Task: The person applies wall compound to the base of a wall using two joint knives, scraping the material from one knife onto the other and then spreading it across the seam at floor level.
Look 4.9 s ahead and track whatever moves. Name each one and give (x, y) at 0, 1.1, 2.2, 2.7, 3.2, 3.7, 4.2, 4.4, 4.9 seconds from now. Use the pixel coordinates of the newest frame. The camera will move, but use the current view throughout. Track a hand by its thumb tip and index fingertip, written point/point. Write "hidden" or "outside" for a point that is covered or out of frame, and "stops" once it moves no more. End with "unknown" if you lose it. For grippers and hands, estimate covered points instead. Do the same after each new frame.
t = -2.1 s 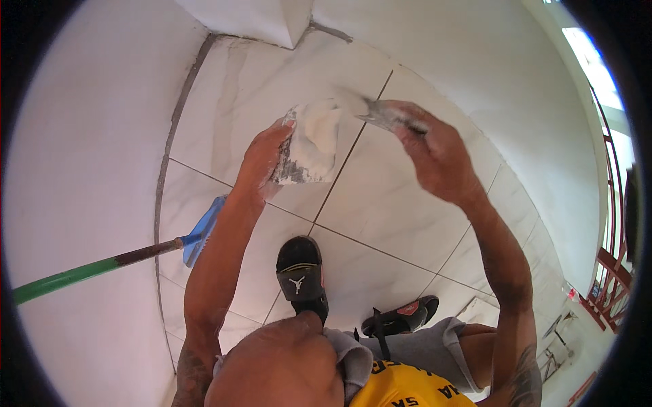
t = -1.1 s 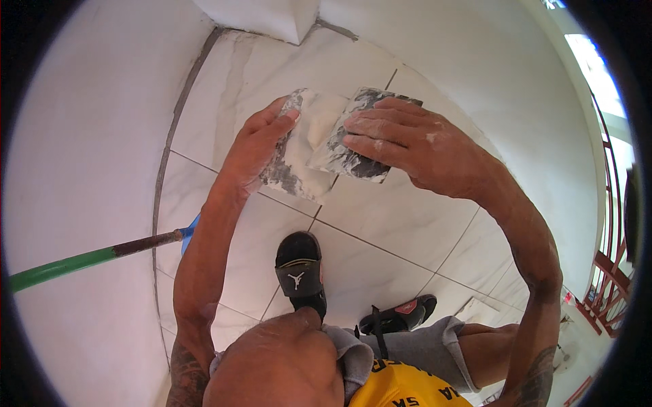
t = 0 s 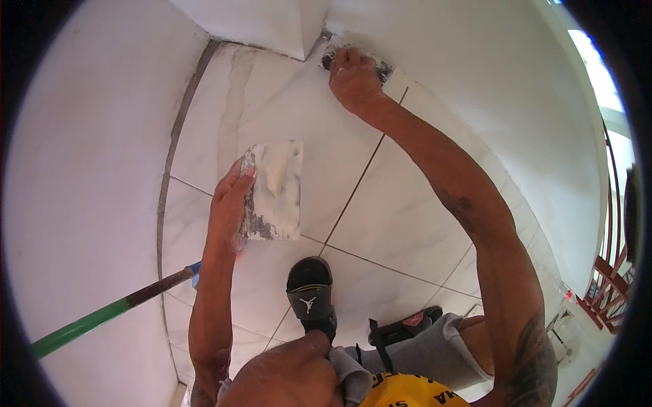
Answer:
joint knife heaped with white compound: (271, 191) (290, 185) (293, 156) (302, 166) (276, 181) (331, 240) (335, 250) (336, 254) (341, 264)
smeared joint knife with black grip: (354, 60) (368, 57) (390, 96) (381, 133) (394, 170) (359, 41) (340, 59) (344, 61) (340, 70)
left hand: (251, 170)/(258, 158) (274, 162)/(284, 149) (273, 139)/(284, 131) (285, 150)/(302, 143) (258, 160)/(274, 144) (309, 213)/(316, 192) (320, 223)/(330, 202) unknown
right hand: (345, 77)/(345, 63) (365, 76)/(366, 63) (399, 95)/(405, 105) (390, 157)/(371, 129) (411, 183)/(387, 168) (370, 57)/(369, 44) (356, 58)/(349, 49) (359, 69)/(349, 62) (359, 77)/(341, 73)

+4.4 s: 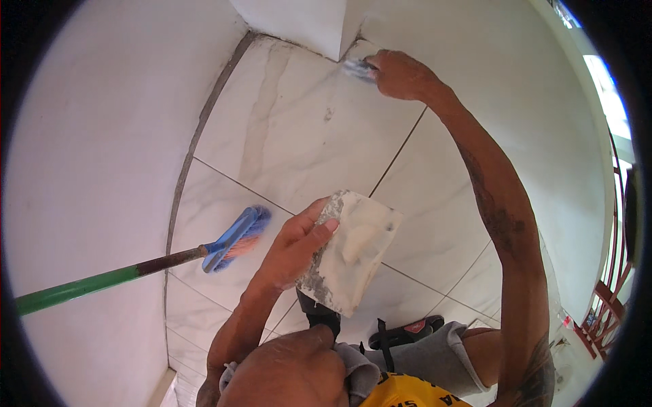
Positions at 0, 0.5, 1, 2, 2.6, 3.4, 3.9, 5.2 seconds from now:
joint knife heaped with white compound: (347, 246) (352, 256) (346, 254) (348, 255) (340, 253) (339, 251) (304, 216) (262, 117)
smeared joint knife with black grip: (363, 69) (358, 77) (356, 76) (367, 44) (365, 39) (364, 36) (386, 99) (375, 233)
right hand: (375, 77)/(367, 71) (375, 85)/(359, 80) (364, 90)/(354, 84) (377, 64)/(375, 54) (371, 57)/(374, 48) (370, 50)/(377, 44) (390, 86)/(385, 90) (391, 253)/(373, 225)

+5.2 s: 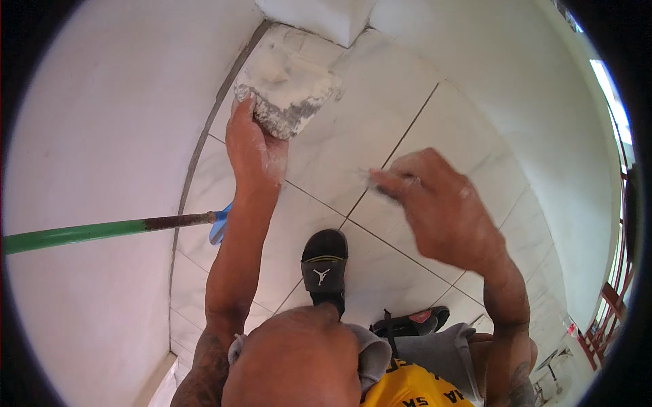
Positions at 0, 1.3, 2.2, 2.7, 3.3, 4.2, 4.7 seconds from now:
joint knife heaped with white compound: (285, 88) (323, 139) (295, 144) (301, 148) (305, 153) (298, 156) (300, 156)
smeared joint knife with black grip: (385, 183) (361, 166) (383, 51) (382, 46) (384, 47) (380, 61) (382, 51)
left hand: (249, 93)/(260, 79) (303, 114)/(315, 111) (272, 128)/(283, 119) (279, 131)/(290, 123) (281, 135)/(292, 126) (274, 139)/(286, 130) (277, 139)/(291, 129)
right hand: (401, 205)/(384, 174) (408, 165)/(382, 157) (374, 61)/(376, 51) (383, 62)/(384, 51) (378, 57)/(380, 48) (374, 71)/(373, 58) (374, 65)/(377, 54)

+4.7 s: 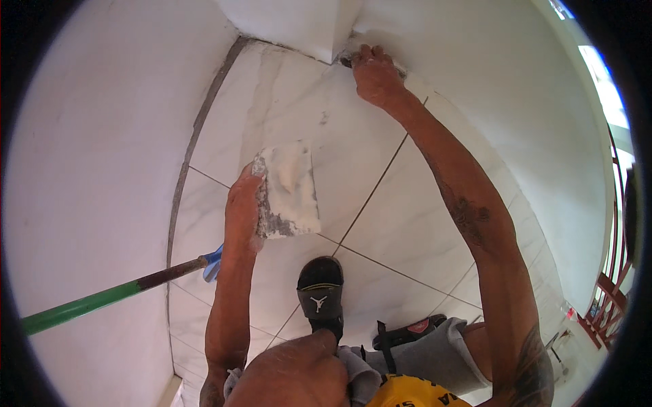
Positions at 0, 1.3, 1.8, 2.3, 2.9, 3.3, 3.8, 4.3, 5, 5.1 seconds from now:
joint knife heaped with white compound: (286, 190) (281, 195) (277, 196) (281, 194) (278, 194) (277, 193) (278, 172) (278, 160) (303, 170) (292, 176)
smeared joint knife with black grip: (369, 59) (360, 51) (357, 49) (356, 63) (372, 58) (359, 67) (364, 111) (394, 144) (391, 181) (343, 219)
left hand: (260, 176)/(274, 160) (253, 180)/(265, 163) (251, 182)/(263, 163) (252, 180)/(264, 163) (251, 180)/(263, 164) (248, 180)/(260, 163) (248, 161)/(264, 153) (251, 148)/(267, 139) (281, 156)/(298, 152) (289, 156)/(309, 151)
right hand: (361, 76)/(363, 63) (369, 71)/(362, 62) (376, 66)/(364, 58) (372, 77)/(358, 68) (361, 74)/(360, 66) (372, 78)/(359, 67) (381, 99)/(369, 100) (411, 147)/(397, 139) (386, 202)/(371, 161) (366, 237)/(341, 213)

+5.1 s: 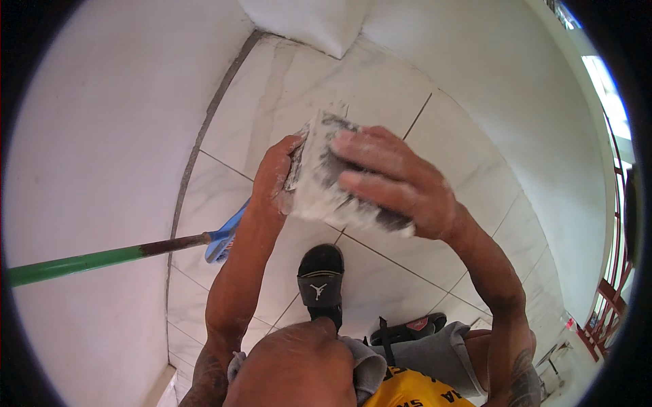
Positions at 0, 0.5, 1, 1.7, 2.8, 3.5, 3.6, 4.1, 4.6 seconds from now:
joint knife heaped with white compound: (303, 155) (284, 148) (272, 160) (279, 158) (280, 160) (281, 160) (287, 162) (302, 158) (375, 158)
smeared joint knife with black grip: (351, 176) (390, 134) (359, 67) (361, 69) (384, 86) (383, 85) (396, 94) (455, 138) (509, 170)
left hand: (301, 135)/(319, 133) (267, 122)/(285, 121) (251, 143)/(266, 138) (260, 138)/(271, 134) (264, 138)/(278, 139) (263, 139)/(276, 146) (269, 138)/(282, 144) (283, 133)/(298, 134) (364, 130)/(372, 127)
right hand: (372, 199)/(351, 165) (411, 148)/(380, 137) (372, 74)/(350, 70) (382, 77)/(356, 72) (391, 96)/(381, 81) (389, 97)/(380, 83) (404, 107)/(394, 92) (462, 150)/(452, 135) (515, 179)/(513, 175)

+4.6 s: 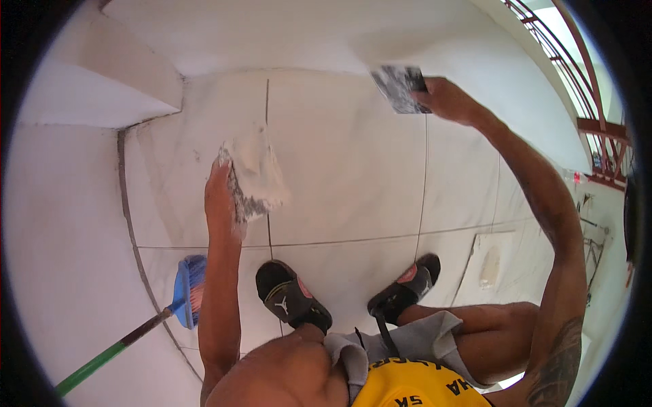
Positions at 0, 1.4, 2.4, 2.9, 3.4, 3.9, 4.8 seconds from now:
joint knife heaped with white compound: (253, 177) (283, 165) (237, 214) (230, 216) (225, 219) stops
smeared joint knife with black grip: (401, 89) (397, 138) (320, 78) (233, 75) (208, 83) (211, 66) (239, 77)
left hand: (224, 164)/(236, 153) (252, 152)/(256, 131) (212, 210)/(216, 196) (205, 212)/(208, 202) (198, 216)/(203, 205) (193, 219)/(198, 208) (193, 215)/(196, 204)
right hand: (413, 93)/(411, 90) (418, 153)/(413, 151) (321, 93)/(319, 82) (251, 73)/(244, 71) (230, 80)/(221, 79) (237, 69)/(233, 63) (253, 81)/(247, 76)

